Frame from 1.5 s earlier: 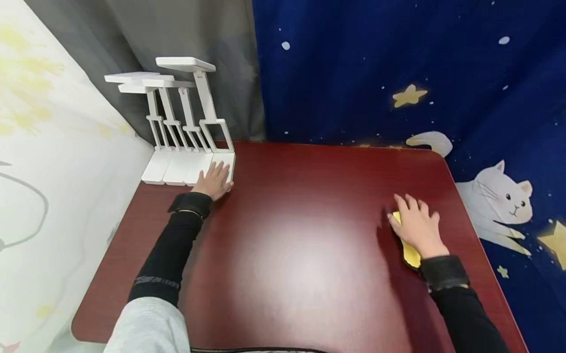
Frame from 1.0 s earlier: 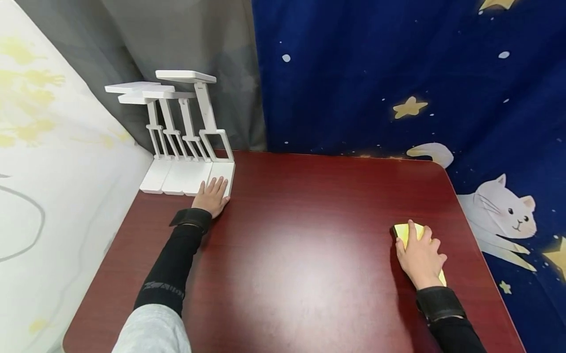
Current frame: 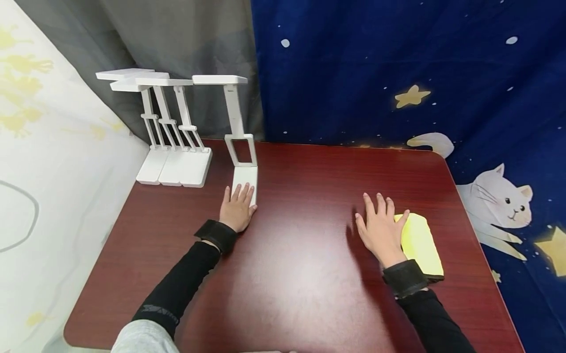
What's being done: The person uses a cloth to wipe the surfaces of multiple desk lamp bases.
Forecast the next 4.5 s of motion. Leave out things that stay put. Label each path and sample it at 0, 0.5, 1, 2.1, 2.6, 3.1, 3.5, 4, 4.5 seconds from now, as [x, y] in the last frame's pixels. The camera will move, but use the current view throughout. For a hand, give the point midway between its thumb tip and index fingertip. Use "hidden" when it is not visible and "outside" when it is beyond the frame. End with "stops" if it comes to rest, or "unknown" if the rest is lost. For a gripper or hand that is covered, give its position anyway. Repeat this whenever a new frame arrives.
white desk lamp with wide frame arm: [239, 136] [289, 154] [314, 165] stops
yellow and black cloth: [419, 245] [419, 245] [419, 245] [404, 228] [324, 205] [328, 228] [327, 219] [316, 207] [320, 227]
left hand: [259, 197] [299, 218] [320, 233] [303, 221] [303, 220] unknown
right hand: [367, 205] [329, 207] [318, 218] [397, 214] [316, 199] [318, 226] [318, 212] [305, 202] [308, 227]

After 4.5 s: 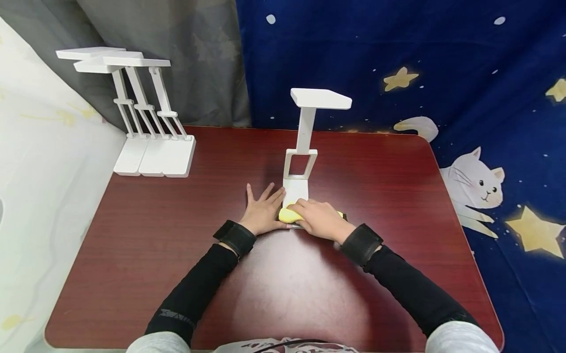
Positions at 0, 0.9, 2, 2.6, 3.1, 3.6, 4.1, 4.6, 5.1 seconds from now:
yellow and black cloth: [310, 216] [332, 192] [341, 187] [337, 209] [336, 240] [300, 238] [334, 243] [295, 241] [316, 241]
right hand: [298, 216] [321, 186] [331, 180] [322, 204] [319, 240] [287, 240] [321, 242] [284, 241] [304, 241]

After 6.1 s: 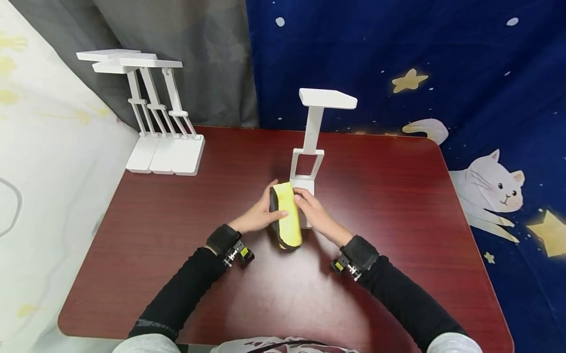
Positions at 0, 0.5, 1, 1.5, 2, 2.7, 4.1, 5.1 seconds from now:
yellow and black cloth: [287, 215] [277, 201] [273, 225] [271, 198] [277, 213] hidden [278, 223] [274, 214]
left hand: [285, 195] [281, 181] [284, 208] [277, 181] [284, 196] unknown
right hand: [298, 196] [305, 209] [305, 209] [305, 210] [305, 210] [305, 208] [312, 213] [308, 215]

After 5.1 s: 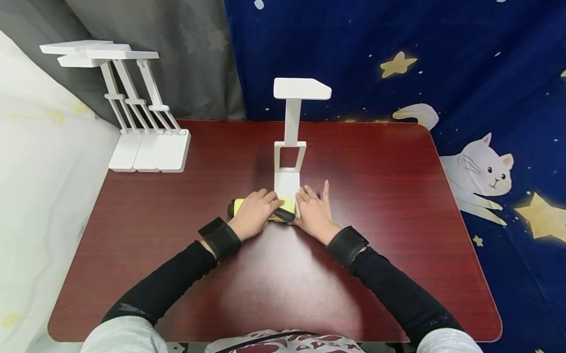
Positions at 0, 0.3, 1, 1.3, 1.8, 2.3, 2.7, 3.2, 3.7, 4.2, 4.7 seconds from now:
white desk lamp with wide frame arm: [291, 143] [292, 143] [292, 143] [292, 143] [292, 143] [292, 143] [292, 143] [292, 144] [314, 130] [350, 114] [365, 106]
yellow and black cloth: [264, 209] [261, 221] [308, 200] [316, 194] [309, 194] [313, 222] [307, 187] [313, 226] [338, 235] [360, 241] [371, 251]
left hand: [282, 208] [280, 218] [303, 199] [286, 190] [285, 203] [284, 202] [285, 203] [285, 202] [305, 190] [336, 172] [350, 167]
right hand: [298, 208] [299, 208] [308, 187] [310, 183] [296, 190] [297, 216] [292, 182] [294, 225] [323, 231] [349, 239] [359, 247]

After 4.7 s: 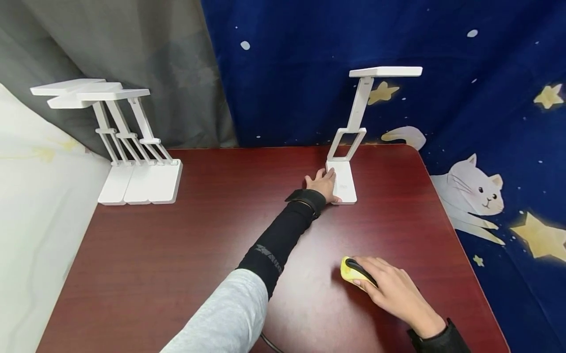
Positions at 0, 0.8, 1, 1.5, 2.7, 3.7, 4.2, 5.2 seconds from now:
white desk lamp with twin-rod arm: [150, 141] [148, 139] [149, 139] [160, 148] [280, 188] stops
yellow and black cloth: [368, 276] [341, 273] [342, 274] [341, 275] [336, 280] [308, 239] [299, 225] [316, 226]
left hand: [343, 187] [180, 174] [177, 180] [189, 189] [296, 232] [276, 231] stops
right hand: [356, 273] [334, 269] [334, 271] [332, 272] [326, 275] [291, 239] [280, 228] [299, 220]

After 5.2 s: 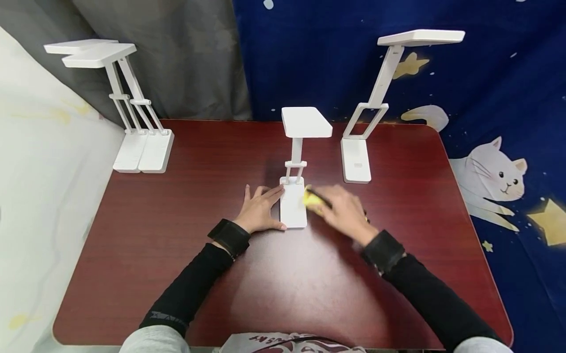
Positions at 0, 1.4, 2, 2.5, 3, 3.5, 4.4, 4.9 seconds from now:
yellow and black cloth: [332, 205] [331, 201] [329, 223] [311, 245] [321, 240] [324, 242] [333, 230] [283, 202]
right hand: [313, 199] [317, 194] [314, 217] [294, 249] [305, 240] [307, 244] [320, 224] [285, 205]

